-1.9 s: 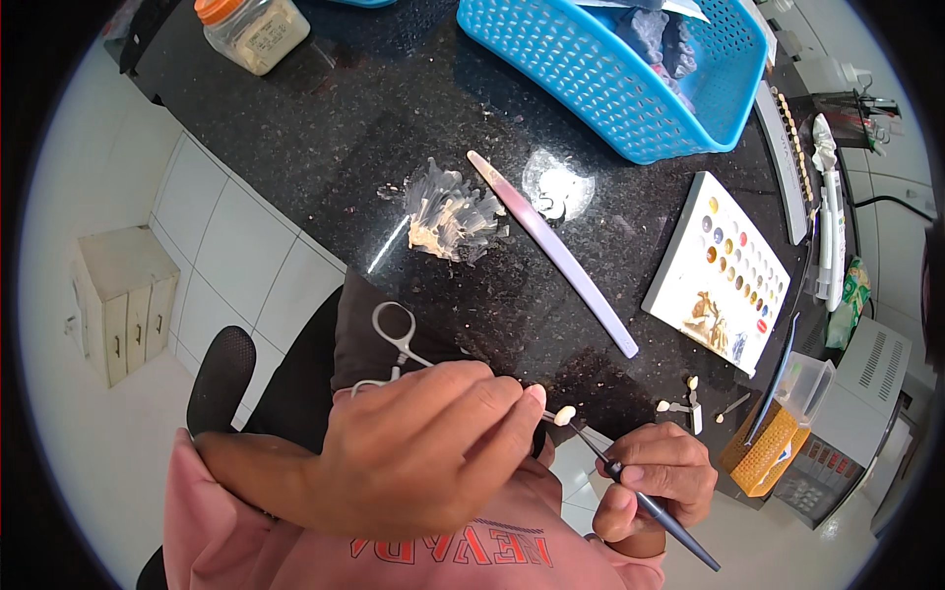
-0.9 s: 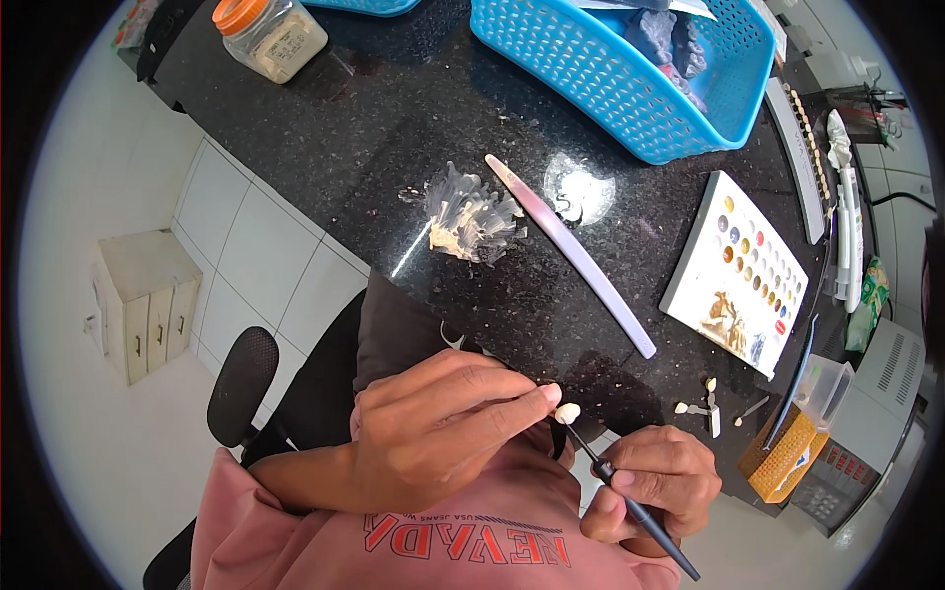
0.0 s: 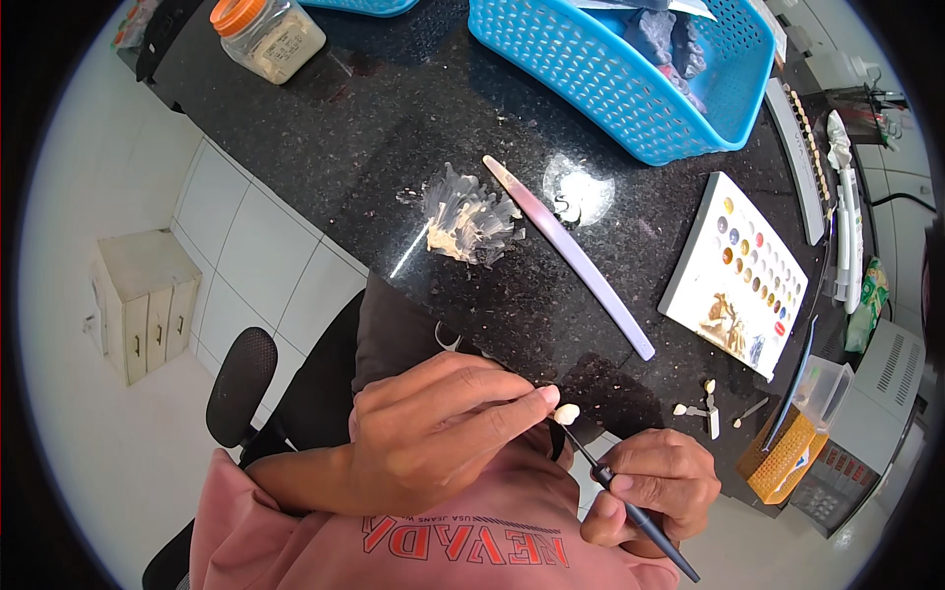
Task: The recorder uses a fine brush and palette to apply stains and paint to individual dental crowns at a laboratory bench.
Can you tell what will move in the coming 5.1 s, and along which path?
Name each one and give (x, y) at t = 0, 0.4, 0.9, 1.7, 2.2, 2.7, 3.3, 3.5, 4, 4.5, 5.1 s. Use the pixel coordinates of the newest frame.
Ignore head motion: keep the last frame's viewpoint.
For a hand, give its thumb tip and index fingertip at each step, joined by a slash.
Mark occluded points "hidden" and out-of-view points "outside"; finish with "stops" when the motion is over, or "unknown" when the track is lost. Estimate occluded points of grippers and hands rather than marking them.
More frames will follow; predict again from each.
dark-handled fine brush: (632, 507) (632, 499) (640, 503) (652, 510) (653, 508) (666, 510) (656, 505) (658, 507) (673, 502) (624, 497) (610, 495)
metal forceps with dental crown: (563, 414) (563, 414) (564, 418) (558, 415) (557, 415) (561, 414) (563, 414) (566, 411) (558, 415) (523, 386) (524, 395)
right hand: (595, 484)/(625, 479) (599, 480)/(633, 473) (608, 492)/(643, 477) (616, 477)/(622, 467) (616, 478)/(620, 467) (624, 494)/(633, 472) (624, 477)/(632, 457) (623, 482)/(630, 463) (636, 504)/(662, 473) (593, 480)/(622, 473) (578, 474)/(600, 469)

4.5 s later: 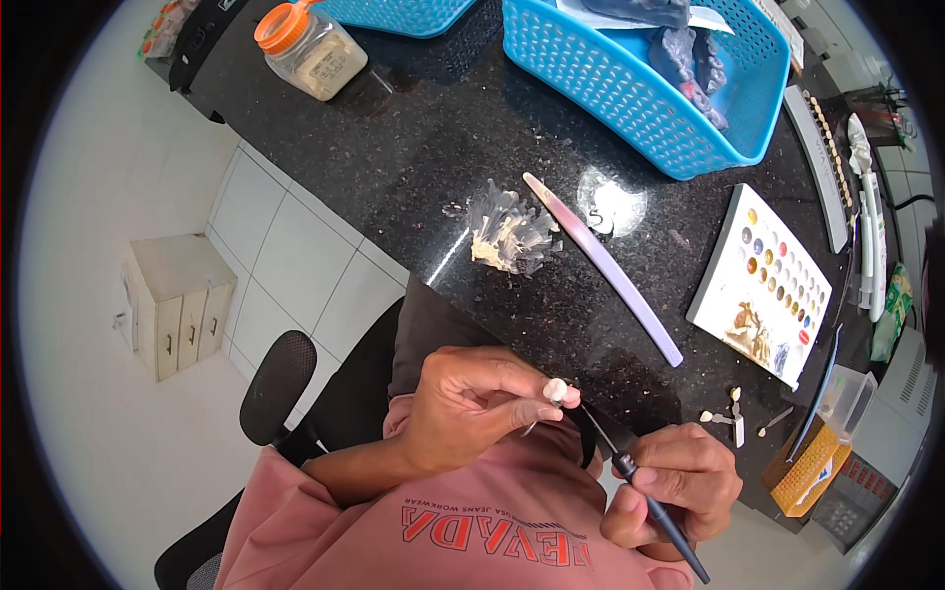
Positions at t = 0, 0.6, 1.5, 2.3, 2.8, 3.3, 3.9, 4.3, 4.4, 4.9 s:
dark-handled fine brush: (647, 499) (633, 496) (634, 493) (634, 494) (637, 494) (635, 497) (634, 500) stops
right hand: (618, 482)/(646, 474) (605, 476)/(625, 470) (606, 473)/(627, 470) (607, 472)/(625, 468) (611, 473)/(630, 468) (612, 478)/(628, 470) (608, 479)/(626, 475) (604, 478)/(623, 477) (606, 480)/(626, 477) (600, 476)/(620, 473)

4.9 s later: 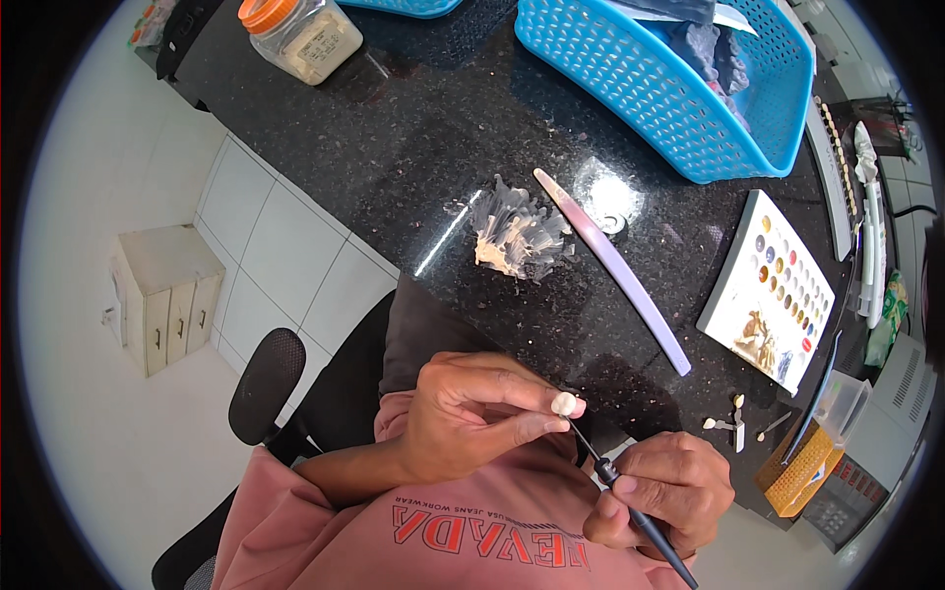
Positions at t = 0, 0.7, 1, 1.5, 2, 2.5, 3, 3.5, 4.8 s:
dark-handled fine brush: (632, 509) (630, 510) (631, 510) (732, 501) (694, 560) (635, 543) (641, 542) (640, 551) (636, 561)
metal forceps with dental crown: (563, 404) (539, 400) (542, 403) (562, 451) (617, 444) (632, 457) (629, 477) (631, 487) (630, 495)
pair of tooth shade tabs: (734, 423) (734, 423) (734, 423) (734, 423) (694, 515) (655, 491) (656, 497) (656, 505) (655, 516)
left hand: (560, 425)/(574, 404) (545, 418)/(554, 403) (549, 421)/(561, 405) (564, 457)/(583, 448) (614, 456)/(634, 451) (627, 472)/(641, 470) (622, 489)/(633, 489) (626, 499)/(640, 498) (624, 508)/(636, 510)
right hand: (604, 483)/(626, 483) (589, 478)/(621, 480) (598, 482)/(629, 484) (727, 446)/(763, 430) (689, 513)/(709, 516) (640, 503)/(649, 505) (646, 505)/(651, 508) (643, 514)/(651, 518) (642, 526)/(649, 528)

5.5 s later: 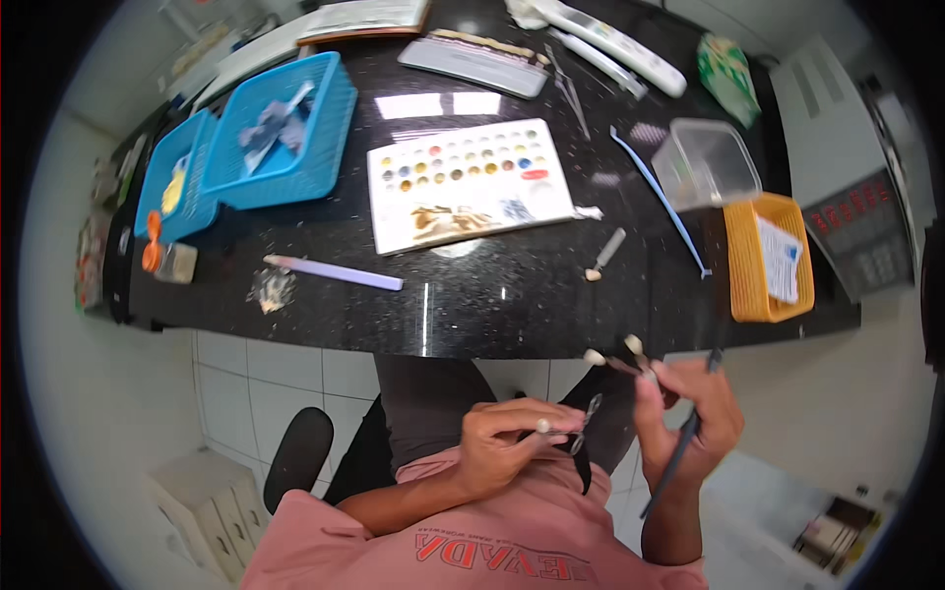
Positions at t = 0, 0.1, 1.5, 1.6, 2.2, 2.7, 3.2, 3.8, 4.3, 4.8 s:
dark-handled fine brush: (688, 428) (665, 391) (558, 345) (560, 348) (657, 340) (569, 486) (604, 401) (653, 192) (498, 77) (495, 93)
metal forceps with dental crown: (545, 428) (519, 425) (448, 379) (449, 378) (454, 367) (448, 362) (449, 366) (402, 396) (392, 403) (392, 410)
pair of tooth shade tabs: (629, 361) (589, 329) (462, 328) (463, 327) (479, 294) stops
left hand: (560, 439)/(573, 430) (533, 432)/(541, 424) (466, 393)/(469, 376) (466, 392)/(470, 376) (468, 386)/(463, 365) (457, 378)/(454, 361) (450, 386)/(445, 364) (417, 405)/(404, 385) (396, 401)/(392, 390) (398, 409)/(391, 383)
right hand: (639, 392)/(662, 381) (607, 344)/(624, 331) (501, 334)/(505, 323) (502, 334)/(506, 323) (653, 327)/(627, 243) (499, 465)/(502, 449) (529, 408)/(537, 390) (604, 204)/(607, 187) (451, 135)/(455, 131) (446, 149)/(450, 145)

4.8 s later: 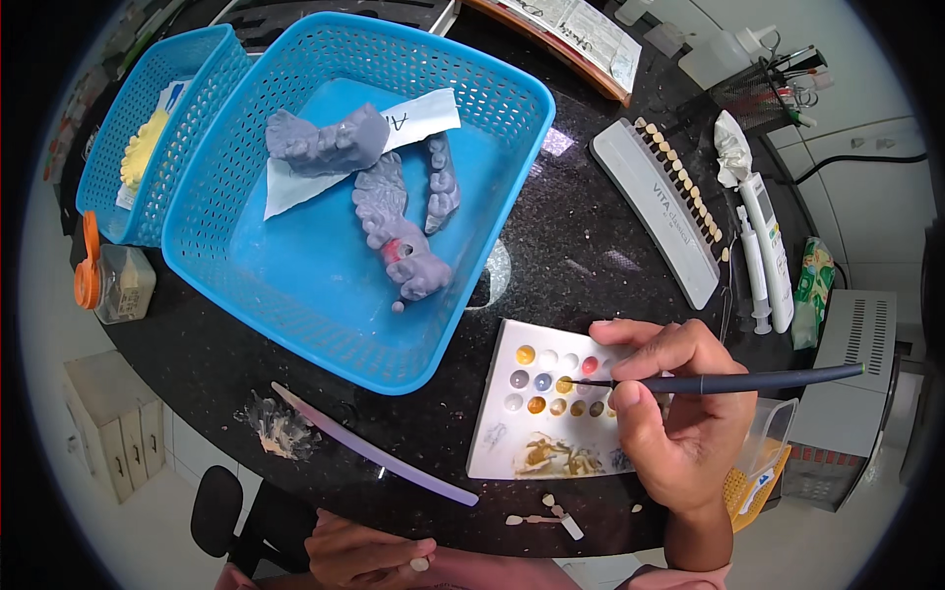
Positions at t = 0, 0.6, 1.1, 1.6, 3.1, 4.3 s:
dark-handled fine brush: (721, 383) (722, 385) (733, 420) outside outside (722, 386)
metal forceps with dental crown: (419, 563) (420, 561) (421, 562) (460, 537) (456, 536) (443, 557)
left hand: (419, 555)/(425, 542) (422, 551)/(426, 539) (417, 552)/(424, 543) (427, 534)/(444, 531) (426, 531)/(441, 529) (419, 547)/(424, 551)
right hand: (625, 383)/(629, 376) (617, 384)/(624, 374) (655, 422)/(661, 407) outside/(555, 584) outside/(521, 585) (636, 376)/(636, 372)

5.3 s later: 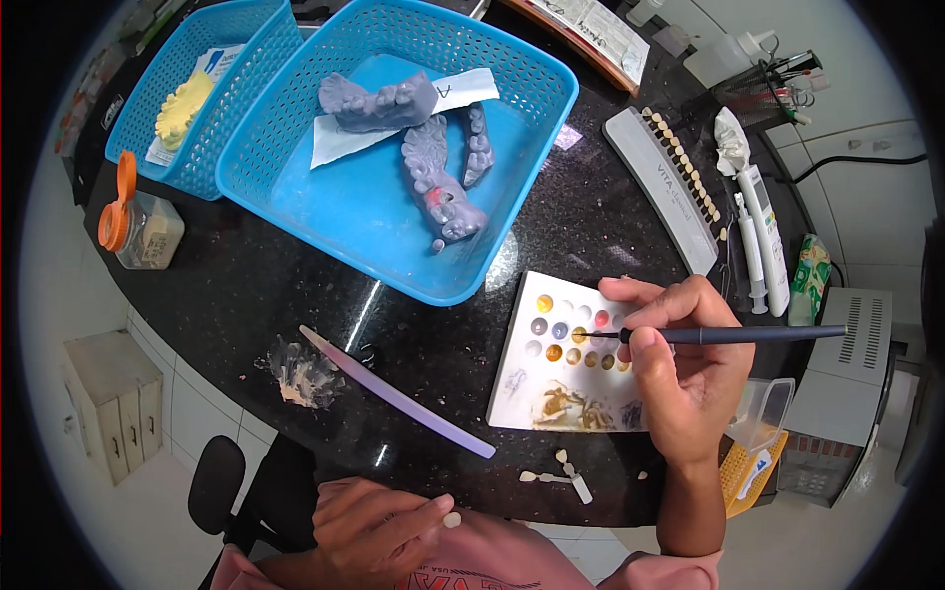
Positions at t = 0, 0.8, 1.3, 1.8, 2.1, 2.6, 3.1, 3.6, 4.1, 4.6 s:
dark-handled fine brush: (716, 335) (569, 570) (562, 575) (564, 574) (558, 576) stops
metal forceps with dental crown: (452, 519) (467, 497) stops
left hand: (429, 514)/(436, 509) (430, 502)/(448, 493) stops
right hand: (638, 332)/(638, 331) (517, 545)/(538, 539) (508, 541)/(522, 535) (519, 549)/(530, 537) (501, 544)/(516, 537) (497, 544)/(513, 539) (505, 546)/(520, 540) (501, 549)/(514, 545) (502, 547)/(517, 536) (501, 546)/(515, 537)

